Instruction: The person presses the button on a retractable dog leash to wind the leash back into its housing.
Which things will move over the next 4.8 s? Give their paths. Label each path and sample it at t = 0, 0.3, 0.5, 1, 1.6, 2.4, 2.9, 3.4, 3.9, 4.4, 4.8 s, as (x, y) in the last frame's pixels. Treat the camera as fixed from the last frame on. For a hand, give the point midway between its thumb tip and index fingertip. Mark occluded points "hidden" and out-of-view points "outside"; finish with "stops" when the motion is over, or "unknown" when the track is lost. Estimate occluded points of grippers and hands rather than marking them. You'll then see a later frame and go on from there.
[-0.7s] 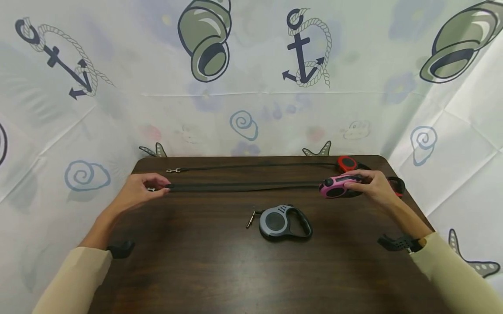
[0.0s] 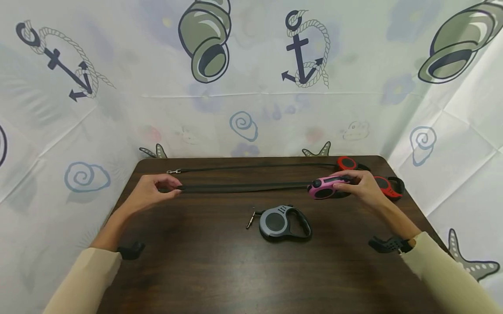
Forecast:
pink retractable dog leash: (328, 188) (324, 188) (322, 189) (314, 193) (304, 193) (287, 195) (278, 197) (269, 199) (260, 200) (253, 202) (250, 203)
left hand: (174, 189) (179, 190) (182, 191) (187, 191) (194, 192) (205, 194) (212, 197) (216, 199) (220, 199) stops
right hand: (326, 181) (323, 182) (321, 183) (312, 187) (302, 187) (285, 189) (276, 190) (267, 193) (258, 193) (249, 195) (247, 196)

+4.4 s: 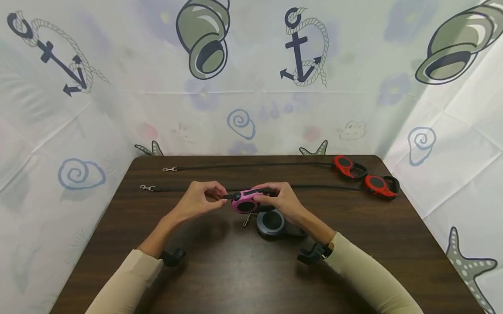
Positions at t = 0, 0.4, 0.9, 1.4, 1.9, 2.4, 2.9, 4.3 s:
pink retractable dog leash: (251, 201) (247, 201) (241, 200) (229, 204) (220, 210) (219, 213) (221, 216) (224, 216)
left hand: (219, 200) (220, 201) (216, 204) (207, 206) (199, 213) (198, 214) stops
right hand: (247, 194) (245, 194) (240, 192) (230, 194) (220, 201) (219, 205) (221, 205) (230, 201)

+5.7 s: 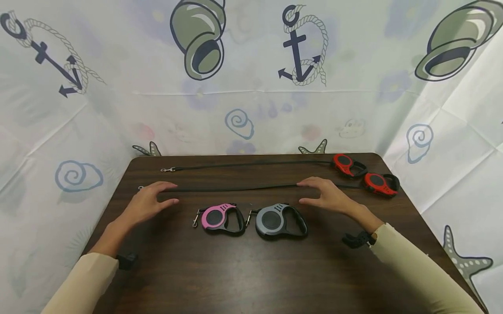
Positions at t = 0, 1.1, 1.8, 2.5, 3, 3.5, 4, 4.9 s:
left hand: (171, 194) (156, 192) (153, 193) (151, 193) (150, 194) (147, 196) stops
right hand: (292, 193) (340, 186) (368, 187) (373, 191) (374, 194) (373, 192) (372, 191) (377, 187)

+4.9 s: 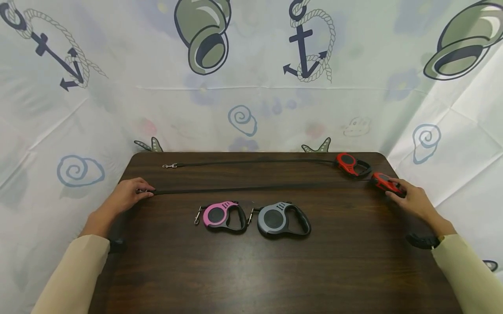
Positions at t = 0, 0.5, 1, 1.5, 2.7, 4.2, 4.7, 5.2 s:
red retractable dog leash: (388, 184) (391, 184) (390, 182) (391, 184) (395, 183) (401, 188) (392, 186) (391, 187)
left hand: (147, 192) (145, 192) (144, 192) (145, 193) (142, 191) (131, 188) (136, 184) (135, 186)
right hand: (381, 186) (383, 184) (383, 182) (384, 183) (390, 180) unknown

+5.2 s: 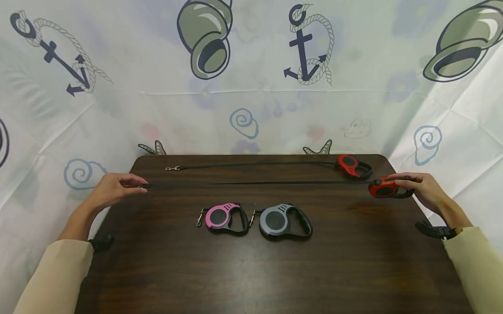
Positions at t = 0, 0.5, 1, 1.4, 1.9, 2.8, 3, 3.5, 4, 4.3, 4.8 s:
red retractable dog leash: (390, 188) (384, 186) (378, 185) (374, 183) (367, 183) (356, 184) (353, 184) (345, 182) (338, 182) (334, 182) (328, 181)
left hand: (141, 187) (144, 187) (149, 186) (152, 184) (157, 184) (163, 184) (165, 184) (170, 184) (174, 184) (177, 184) (180, 185)
right hand: (385, 181) (379, 181) (373, 180) (369, 178) (361, 177) (351, 178) (348, 178) (340, 177) (334, 177) (330, 176) (323, 175)

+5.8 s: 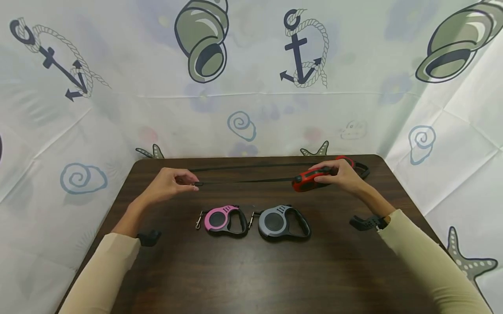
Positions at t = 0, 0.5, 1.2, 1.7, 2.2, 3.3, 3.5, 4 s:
red retractable dog leash: (311, 179) (307, 179) (301, 179) (296, 179) (290, 179) (278, 182) (276, 183) (274, 184)
left hand: (191, 187) (198, 187) (206, 187) (212, 187) (220, 187) (235, 188) (238, 188) (244, 189)
right hand: (306, 174) (302, 174) (295, 174) (290, 174) (283, 175) (271, 177) stops

